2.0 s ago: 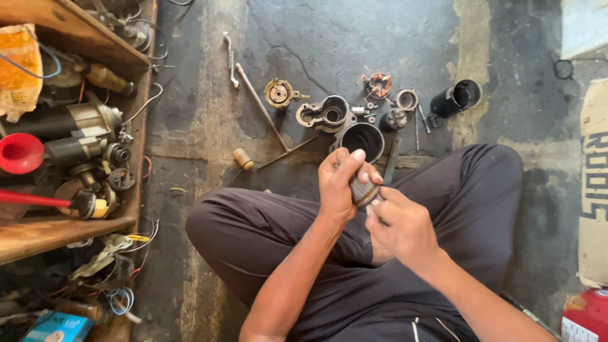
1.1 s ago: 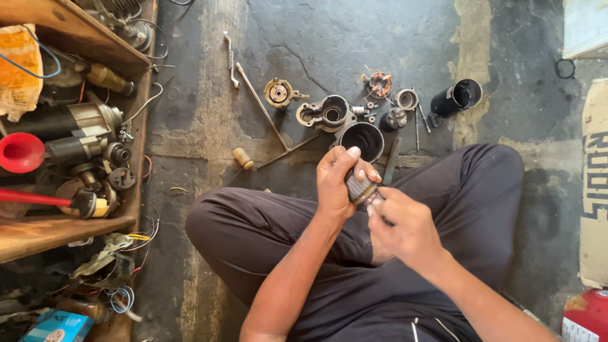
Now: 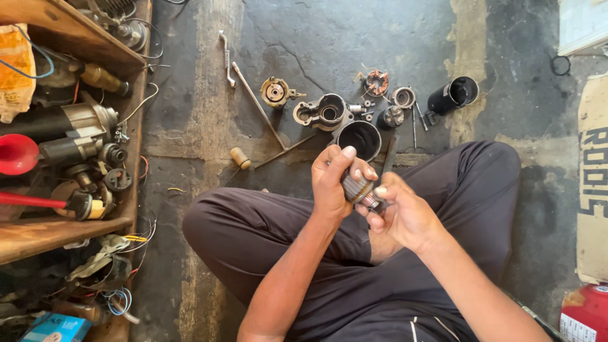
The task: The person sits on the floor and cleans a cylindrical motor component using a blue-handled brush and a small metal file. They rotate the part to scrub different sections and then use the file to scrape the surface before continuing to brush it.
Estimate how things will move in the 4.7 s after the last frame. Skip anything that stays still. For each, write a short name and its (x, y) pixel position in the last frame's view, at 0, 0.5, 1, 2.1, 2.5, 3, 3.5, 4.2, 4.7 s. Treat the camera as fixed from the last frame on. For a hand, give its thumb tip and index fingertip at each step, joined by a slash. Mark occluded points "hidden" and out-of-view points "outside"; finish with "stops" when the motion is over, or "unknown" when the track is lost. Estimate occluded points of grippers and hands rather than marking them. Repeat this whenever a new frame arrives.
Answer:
left hand: (348, 150)/(341, 170) (357, 151)/(346, 171) (355, 151)/(347, 171) (357, 152)/(348, 173) (356, 155)/(348, 176) (359, 156)/(349, 175) (358, 156)/(349, 176) (357, 154)/(347, 173) (353, 151)/(344, 172)
right hand: (378, 189)/(384, 190) (385, 190)/(390, 191) (383, 189)/(390, 192) (381, 196)/(389, 195) (390, 191)/(385, 195) (377, 207)/(385, 209) (375, 209)/(384, 211) (381, 188)/(388, 192) (381, 189)/(386, 190)

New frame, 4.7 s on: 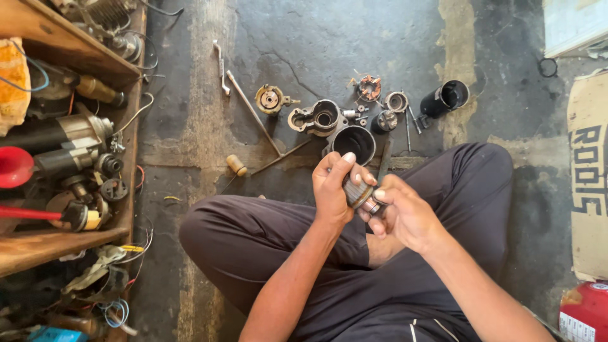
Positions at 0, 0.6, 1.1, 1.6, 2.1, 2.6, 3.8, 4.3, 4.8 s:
small dark piece of sandpaper: (379, 209) (390, 219) (387, 215) (384, 213) (381, 210) (374, 213) hidden hidden hidden
right hand: (378, 192)/(383, 193) (377, 210)/(378, 210) (372, 218)/(376, 213) (368, 208)/(374, 201) (378, 191)/(384, 196) (375, 197)/(382, 198) (377, 200)/(382, 205) (383, 205)/(385, 206) (375, 213)/(381, 213)

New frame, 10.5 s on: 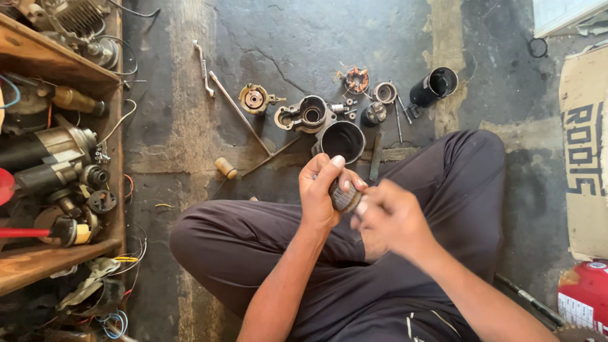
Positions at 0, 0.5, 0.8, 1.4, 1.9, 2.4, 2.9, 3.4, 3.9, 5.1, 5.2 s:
left hand: (338, 159)/(328, 181) (337, 157)/(329, 179) (342, 160)/(331, 180) (334, 158)/(328, 180) (335, 157)/(328, 177) (336, 159)/(327, 179) (338, 160)/(328, 181) (337, 160)/(330, 180) (338, 156)/(332, 176) (327, 152)/(328, 172) (328, 153)/(328, 173)
right hand: (365, 205)/(374, 205) (364, 213)/(366, 213) (371, 192)/(373, 194) (361, 209)/(366, 211) (361, 214)/(365, 212) (362, 213)/(371, 213) (366, 211)/(369, 204) (364, 203)/(373, 203) (366, 194)/(375, 195) (362, 199)/(369, 199) (360, 209)/(365, 205)

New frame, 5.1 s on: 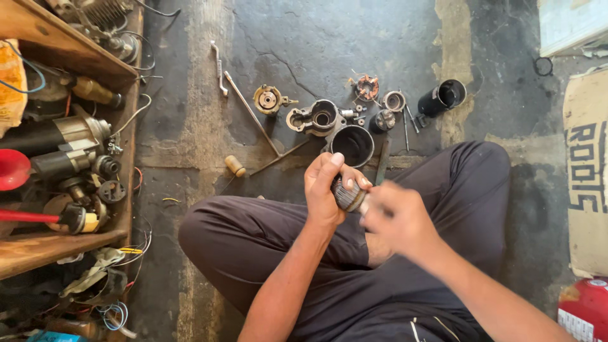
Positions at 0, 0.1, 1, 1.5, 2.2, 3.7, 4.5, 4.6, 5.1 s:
right hand: (368, 203)/(375, 203) (365, 213)/(370, 209) (366, 208)/(372, 199) (361, 212)/(367, 202) (369, 198)/(370, 199) (366, 204)/(369, 199) (373, 188)/(380, 194) (377, 185)/(379, 191) (368, 198)/(370, 191)

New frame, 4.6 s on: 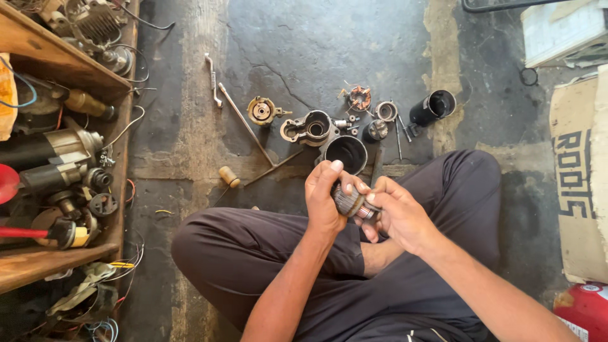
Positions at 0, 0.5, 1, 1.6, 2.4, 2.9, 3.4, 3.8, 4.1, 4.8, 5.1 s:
cylindrical motor armature: (350, 201) (346, 198) (346, 196) (348, 199) (347, 197) (345, 193) (346, 194) (347, 193) (349, 194) (346, 190) (344, 190)
small dark piece of sandpaper: (374, 217) (363, 215) (366, 210) (363, 214) hidden hidden hidden hidden hidden (372, 204) (369, 206)
left hand: (335, 162)/(335, 181) (332, 161)/(332, 180) (332, 160)/(333, 179) (334, 162)/(334, 178) (334, 161)/(333, 179) (331, 157)/(330, 175) (334, 157)/(331, 176) (336, 157)/(332, 177) (339, 157)/(334, 175) (332, 155)/(335, 169) (331, 155)/(333, 168)
right hand: (373, 193)/(375, 199) (365, 206)/(366, 199) (361, 211)/(364, 204) (364, 202)/(371, 206) (362, 211)/(366, 208) (360, 214)/(365, 210) (360, 211)/(366, 211) (364, 199)/(372, 201) (368, 190)/(368, 193) (361, 206)/(369, 192) (360, 207)/(365, 193)

